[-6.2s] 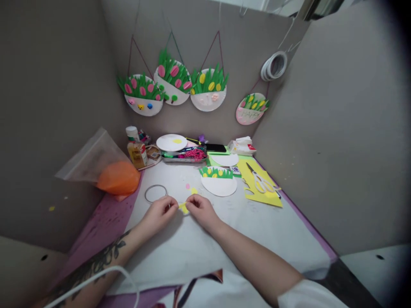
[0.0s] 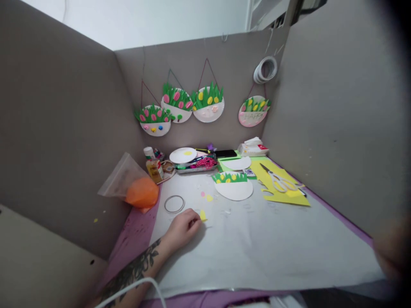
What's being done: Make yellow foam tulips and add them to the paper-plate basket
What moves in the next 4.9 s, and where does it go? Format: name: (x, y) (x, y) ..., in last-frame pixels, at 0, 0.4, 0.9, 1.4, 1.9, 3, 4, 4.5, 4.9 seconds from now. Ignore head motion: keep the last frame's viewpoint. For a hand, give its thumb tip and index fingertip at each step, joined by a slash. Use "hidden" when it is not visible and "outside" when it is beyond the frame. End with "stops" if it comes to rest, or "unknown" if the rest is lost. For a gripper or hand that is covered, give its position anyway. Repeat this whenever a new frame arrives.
small narrow yellow foam piece: (201, 214) (196, 208) (198, 211) (198, 212) (194, 212) stops
thin roll of tape: (174, 204) (174, 204) (174, 204) (174, 204) (174, 204) (187, 199) (194, 205) (194, 204) (174, 200)
left hand: (199, 222)/(201, 225) (193, 210)/(194, 215) (197, 212)/(199, 217) (196, 212)/(197, 217) (190, 211)/(193, 212) (188, 205)/(189, 208) (195, 213)/(195, 217) (194, 211)/(198, 214) (180, 206)/(181, 207)

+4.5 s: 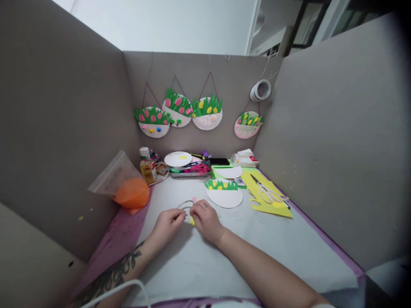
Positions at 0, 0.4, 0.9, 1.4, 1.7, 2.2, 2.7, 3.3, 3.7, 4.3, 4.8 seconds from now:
thin roll of tape: (186, 208) (166, 202) stops
left hand: (185, 215)/(189, 219) (171, 210)/(171, 210) (181, 215)/(183, 217) (185, 217)/(185, 219) (187, 214)/(185, 222) (185, 215)/(186, 220) stops
right hand: (194, 213)/(190, 216) (200, 207)/(197, 206) (197, 215)/(191, 209) (194, 216)/(189, 214) (196, 218)/(188, 218) (192, 215)/(191, 217) stops

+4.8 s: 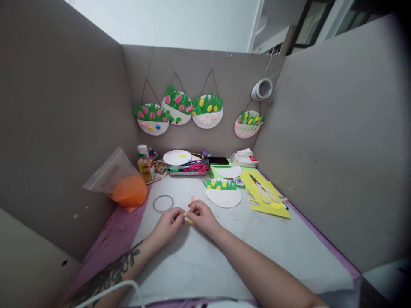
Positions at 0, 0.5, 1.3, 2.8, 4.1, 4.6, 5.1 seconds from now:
right hand: (189, 214)/(191, 216) (191, 210)/(192, 215) (190, 215)/(192, 216) (195, 213)/(191, 209) (204, 203)/(200, 203) (195, 212)/(188, 210) (192, 215)/(187, 215)

